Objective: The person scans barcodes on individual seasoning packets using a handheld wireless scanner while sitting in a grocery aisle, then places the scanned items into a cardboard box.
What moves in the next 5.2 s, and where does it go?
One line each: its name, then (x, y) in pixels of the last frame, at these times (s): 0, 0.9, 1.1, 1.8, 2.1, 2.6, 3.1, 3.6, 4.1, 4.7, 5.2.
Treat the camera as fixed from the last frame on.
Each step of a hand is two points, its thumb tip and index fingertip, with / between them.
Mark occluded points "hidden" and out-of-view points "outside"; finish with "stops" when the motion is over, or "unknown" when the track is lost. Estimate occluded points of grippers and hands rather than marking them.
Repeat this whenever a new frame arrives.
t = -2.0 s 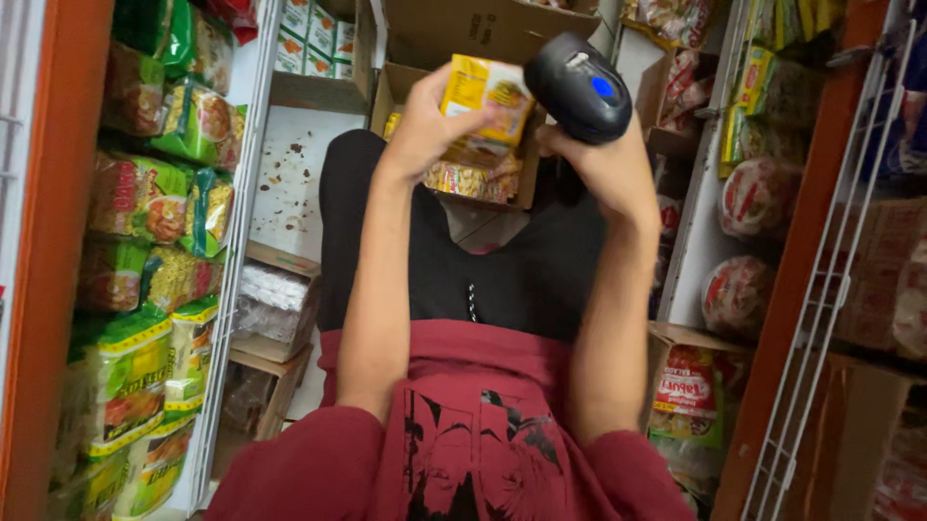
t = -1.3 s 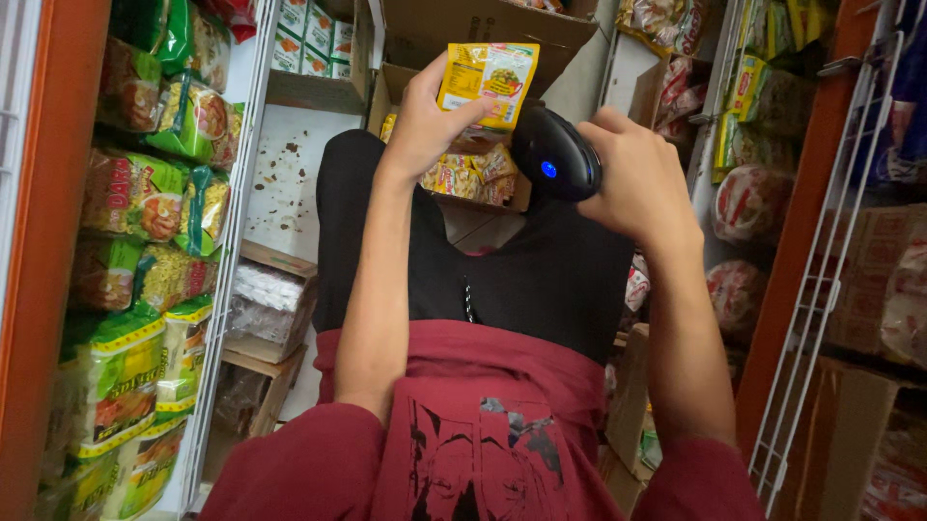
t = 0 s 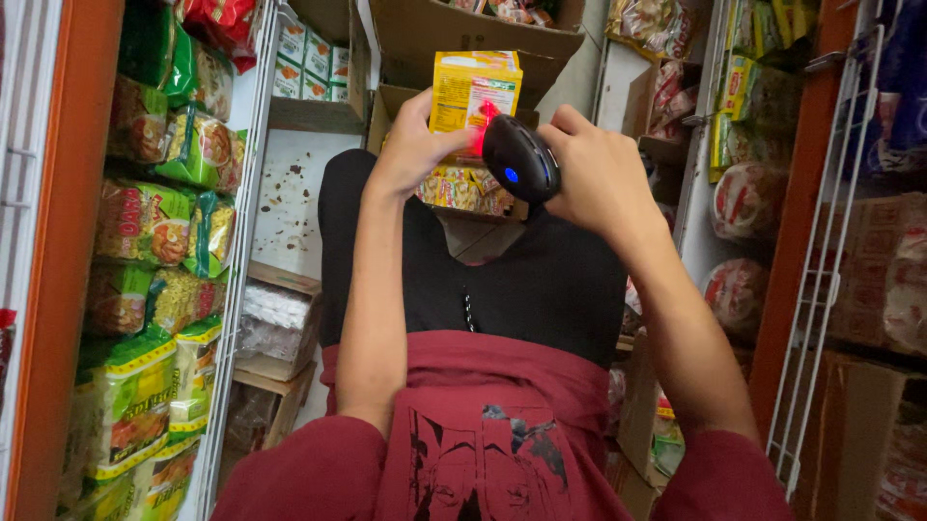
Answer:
black handheld barcode scanner: (520, 158) (527, 174) (525, 177) (550, 170) (549, 181) (548, 182) (525, 145) (544, 123) (528, 182) (540, 182) (567, 134)
strip of yellow Masako seasoning packets: (475, 101) (471, 120) (469, 117) (475, 108) (477, 110) (478, 110) (481, 112) (475, 120) (481, 113) (477, 112) (497, 156)
left hand: (478, 133)/(477, 97) (479, 149)/(477, 119) (479, 150)/(476, 109) (477, 151)/(478, 107) (477, 148)/(478, 106) (482, 146)/(481, 105) (478, 133)/(490, 106) (487, 141)/(495, 110) (482, 133)/(483, 97) (478, 131)/(482, 97) (475, 134)/(487, 135)
right hand: (553, 188)/(543, 144) (556, 209)/(549, 161) (557, 212)/(546, 163) (579, 208)/(568, 156) (580, 219)/(570, 165) (578, 214)/(568, 168) (515, 194)/(509, 157) (527, 171)/(532, 138) (552, 216)/(548, 171) (563, 217)/(557, 172) (528, 171)/(523, 133)

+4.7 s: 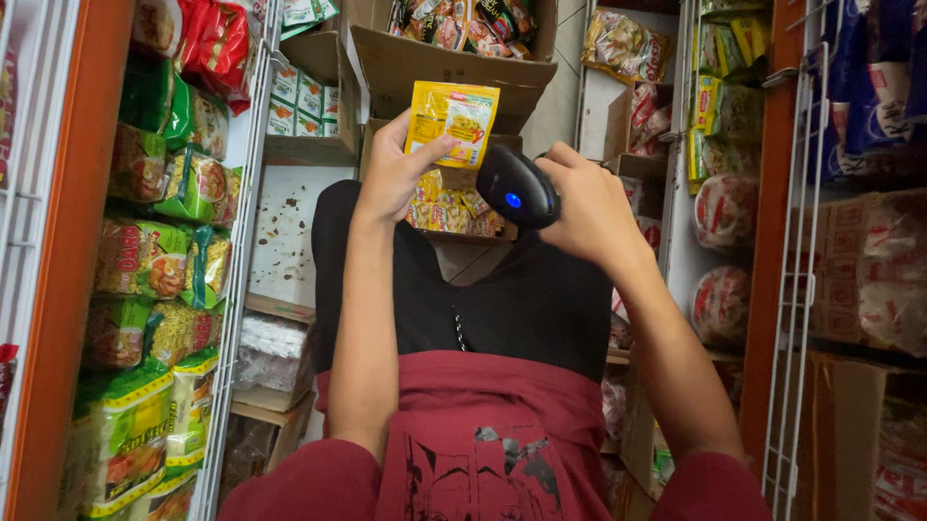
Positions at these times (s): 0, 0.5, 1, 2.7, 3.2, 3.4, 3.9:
black handheld barcode scanner: (517, 187) (538, 138) (576, 74) (550, 122) (588, 77) stops
strip of yellow Masako seasoning packets: (450, 124) (474, 165) (489, 116) (452, 90) (477, 115) (477, 111) (460, 107)
left hand: (453, 142)/(454, 110) (450, 145)/(464, 145) (443, 156)/(463, 165) outside (438, 76)/(461, 62) (461, 77)/(475, 86) (455, 76)/(460, 64)
right hand: (543, 219)/(533, 176) (504, 177)/(496, 140) (549, 93)/(527, 69) (524, 170)/(500, 129) (552, 122)/(533, 66) (553, 115)/(530, 57) (543, 120)/(530, 55)

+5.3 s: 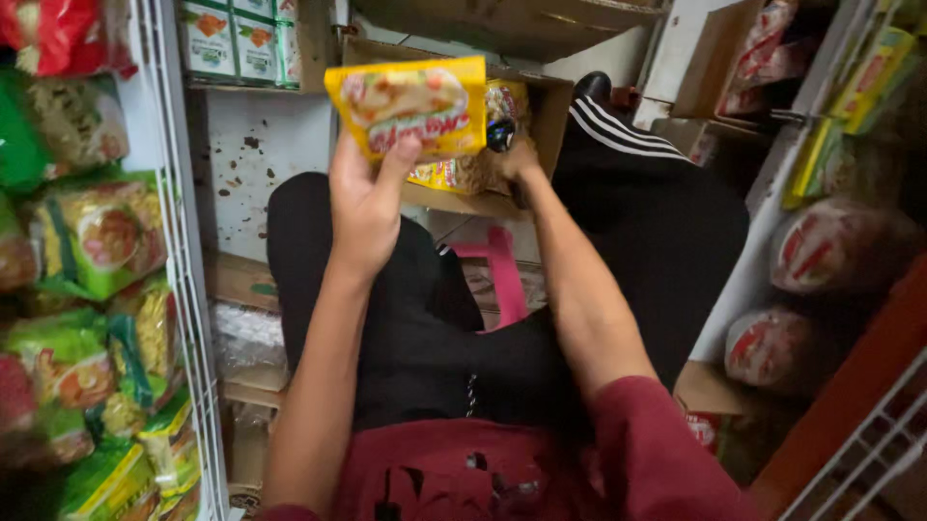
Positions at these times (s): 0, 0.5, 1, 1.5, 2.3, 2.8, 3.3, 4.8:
black handheld barcode scanner: (500, 136) (482, 146) (485, 144) (486, 120) hidden hidden hidden hidden
strip of yellow Masako seasoning packets: (408, 107) (410, 108) (404, 102) (384, 109) (431, 278) (447, 203) (422, 234) (620, 310)
left hand: (412, 141)/(398, 101) (411, 138)/(397, 110) (405, 134)/(392, 104) (386, 134)/(373, 92) (407, 253)/(426, 240) (413, 213)/(400, 154) (371, 175)/(410, 177) (557, 261)/(534, 169)
right hand: (484, 149)/(501, 140) (461, 154)/(460, 168) (469, 165)/(482, 175) (463, 138)/(469, 134) (490, 183)/(443, 166) (458, 178)/(454, 146) (432, 238)/(417, 206) (690, 261)/(707, 216)

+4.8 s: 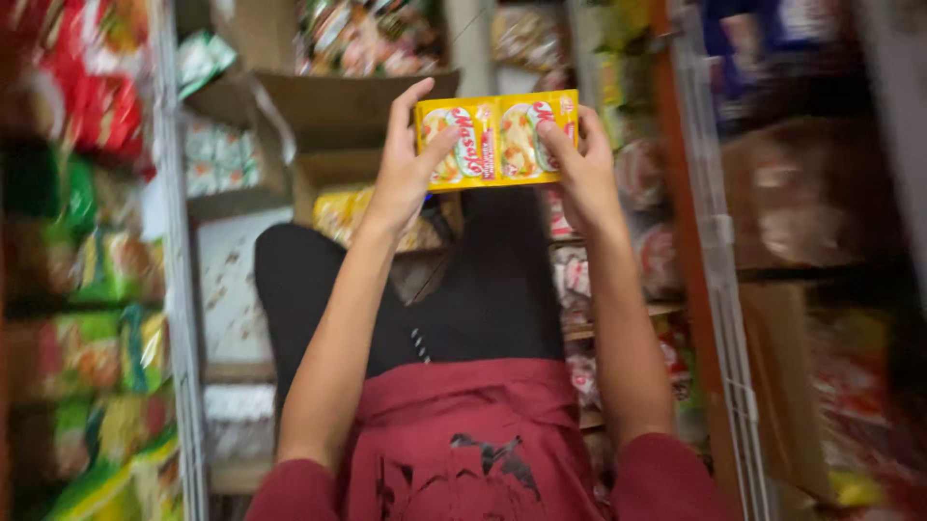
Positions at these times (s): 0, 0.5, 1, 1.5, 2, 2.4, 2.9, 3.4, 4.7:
strip of yellow Masako seasoning packets: (497, 140) (912, 72) outside hidden outside outside hidden hidden hidden
left hand: (457, 132)/(433, 81) (768, 26)/outside outside outside outside outside outside (438, 81)/(470, 64) (428, 191)/(427, 182)
right hand: (546, 128)/(553, 107) (793, 168)/(918, 100) outside outside outside outside outside (460, 112)/(477, 50) (428, 156)/(436, 145)

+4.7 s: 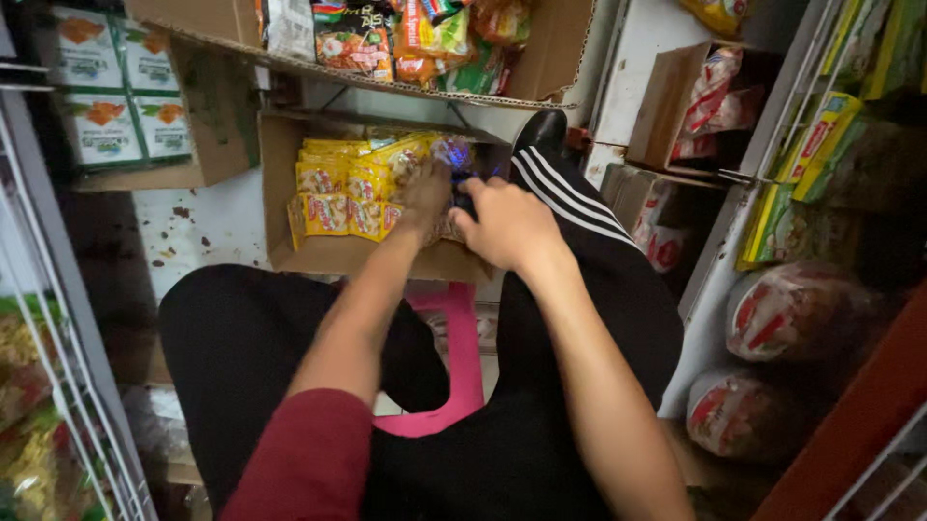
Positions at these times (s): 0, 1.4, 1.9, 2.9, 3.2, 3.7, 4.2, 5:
black handheld barcode scanner: (461, 162) (391, 241) (391, 237) (392, 245) (392, 248) (400, 242) (353, 183) (401, 304)
strip of yellow Masako seasoning packets: hidden hidden hidden hidden hidden hidden (349, 217) (299, 361)
left hand: (443, 179)/(442, 165) (431, 243)/(428, 220) (450, 266)/(443, 234) (448, 270)/(441, 235) (429, 241)/(430, 221) (416, 252)/(409, 226) (338, 213)/(311, 178) (273, 360)/(281, 329)
right hand: (455, 214)/(467, 186) (424, 282)/(422, 228) (426, 271)/(424, 225) (428, 272)/(423, 230) (416, 272)/(419, 232) (435, 278)/(428, 231) (371, 235)/(370, 187) (336, 368)/(354, 341)

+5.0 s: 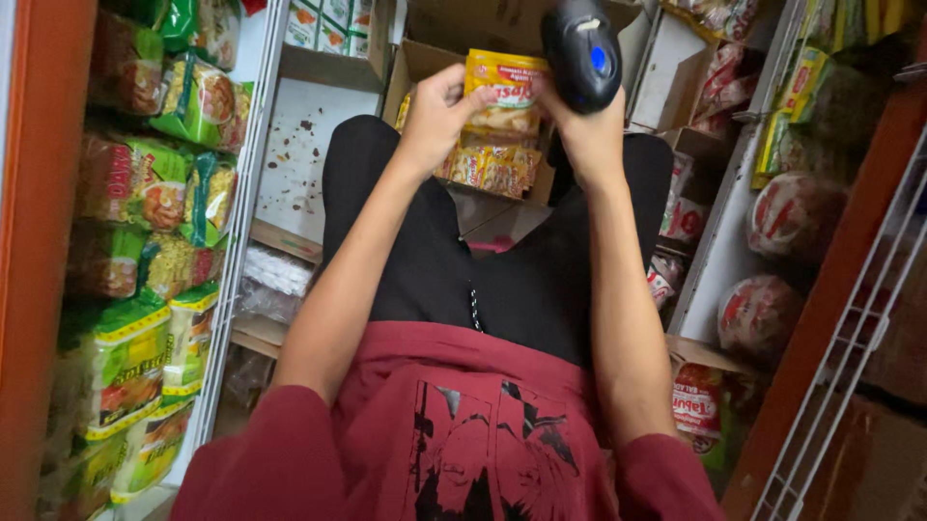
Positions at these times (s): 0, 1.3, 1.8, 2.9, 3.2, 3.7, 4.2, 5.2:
black handheld barcode scanner: (582, 55) (593, 66) (566, 79) (523, 134) (547, 120) (506, 146) (500, 156) (602, 90)
strip of yellow Masako seasoning packets: (505, 94) (519, 80) (502, 102) (489, 105) (504, 94) (486, 110) (488, 108) (530, 78)
left hand: (491, 91)/(495, 84) (498, 40)/(498, 53) (494, 103)/(490, 97) (479, 114)/(482, 101) (489, 135)/(488, 118) (473, 130)/(469, 111) (468, 136)/(465, 108) (512, 130)/(513, 113)
right hand: (535, 87)/(546, 79) (550, 82)/(564, 69) (554, 116)/(573, 83) (515, 172)/(516, 157) (523, 156)/(525, 142) (526, 179)/(527, 140) (526, 188)/(516, 145) (562, 123)/(562, 94)

